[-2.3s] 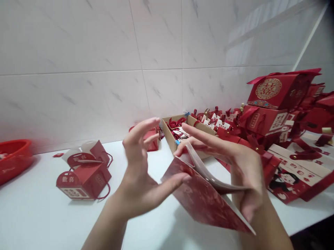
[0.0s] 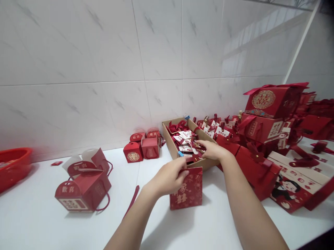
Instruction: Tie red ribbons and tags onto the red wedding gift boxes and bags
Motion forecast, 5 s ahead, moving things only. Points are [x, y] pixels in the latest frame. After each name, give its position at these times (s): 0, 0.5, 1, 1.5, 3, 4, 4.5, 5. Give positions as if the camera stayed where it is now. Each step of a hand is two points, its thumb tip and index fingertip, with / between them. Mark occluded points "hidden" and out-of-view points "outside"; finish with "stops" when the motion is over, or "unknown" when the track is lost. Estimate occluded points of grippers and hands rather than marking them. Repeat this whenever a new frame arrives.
red floral gift bag with gold characters: [187, 188] [186, 191] [187, 189] [188, 188] [161, 189] [161, 189] [168, 180] [168, 182]
gold strap handle: hidden hidden hidden [205, 123] [184, 189] [176, 169] [202, 151] [167, 163]
left hand: [186, 171]/[188, 173] [184, 172]/[185, 175] [185, 170]/[185, 174] [185, 169]/[185, 175] [184, 199]/[191, 190] [173, 177]/[176, 190] [166, 168]/[165, 167] [166, 169]/[167, 171]
right hand: [203, 157]/[194, 142] [197, 148]/[198, 144] [194, 145]/[195, 144] [201, 125]/[207, 124] [192, 198]/[190, 202] [195, 189]/[190, 204] [206, 156]/[209, 155] [169, 168]/[168, 169]

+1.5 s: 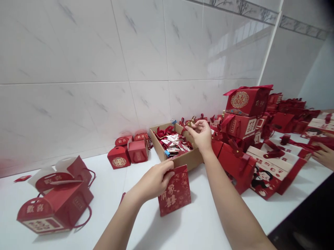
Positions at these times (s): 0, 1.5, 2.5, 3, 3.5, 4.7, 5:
red floral gift bag with gold characters: [175, 191] [139, 198] [139, 198] [155, 185] [155, 188] [184, 232] [151, 231]
gold strap handle: [190, 125] [163, 195] [155, 175] [183, 153] [154, 168] [161, 168] [164, 168]
left hand: [171, 172]/[172, 178] [163, 206]/[169, 195] [152, 184]/[156, 197] [153, 173]/[153, 172] [153, 174]/[154, 176] unknown
right hand: [187, 126]/[192, 125] [172, 203]/[167, 209] [174, 194]/[168, 210] [187, 158]/[189, 157] [156, 173]/[154, 174] [191, 215]/[186, 192] [169, 219]/[172, 203]

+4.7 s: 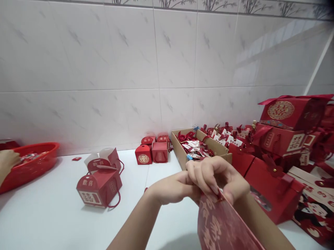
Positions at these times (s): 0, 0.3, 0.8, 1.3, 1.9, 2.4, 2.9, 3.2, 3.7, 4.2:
red floral gift bag with gold characters: [222, 226] [186, 218] [175, 216] [177, 219] [193, 201] [179, 195] [177, 194] [179, 193] [194, 187] [187, 175]
gold strap handle: [191, 166] [196, 166] [174, 162] [175, 164] [190, 169] [199, 180] [200, 182] [202, 184] [194, 148] [190, 155]
right hand: [229, 213]/[220, 192] [204, 212]/[205, 199] [175, 187]/[173, 178] [172, 187]/[170, 169] [188, 187]/[189, 185] [190, 188]/[188, 191] [192, 193]/[189, 196] [191, 190]/[188, 189] [192, 165]/[195, 155] [188, 161]/[185, 158]

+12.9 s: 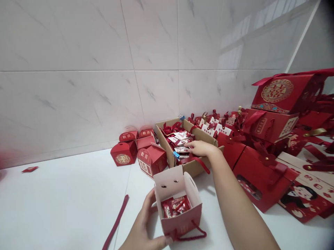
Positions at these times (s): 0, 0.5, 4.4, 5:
red gift box with white lining and cord handles: [178, 205] [178, 205] [165, 205] [166, 200]
long red satin ribbon: hidden hidden [224, 214] [197, 215]
left hand: [168, 233]/[158, 187] [167, 235]/[158, 187] [131, 193]/[135, 165] [148, 208]/[152, 190]
right hand: [189, 151]/[184, 148] [181, 151]/[184, 149] [205, 167]/[194, 164] [182, 172]/[178, 178]

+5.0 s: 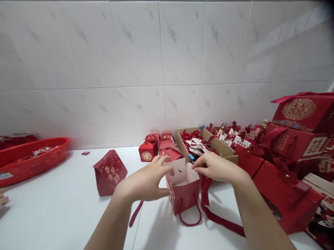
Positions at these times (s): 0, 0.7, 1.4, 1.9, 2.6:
red gift box with white lining and cord handles: [184, 187] [185, 191] [177, 194] [174, 198] [175, 201]
long red satin ribbon: [208, 207] [206, 208] [204, 213] [202, 205] [220, 175]
left hand: [170, 188]/[173, 178] [178, 180]/[180, 183] [170, 192]/[186, 160] [173, 209]/[185, 174] [185, 164]/[185, 173]
right hand: [197, 170]/[194, 175] [199, 179]/[204, 180] [195, 193]/[197, 188] [195, 167]/[187, 162] [214, 145]/[209, 135]

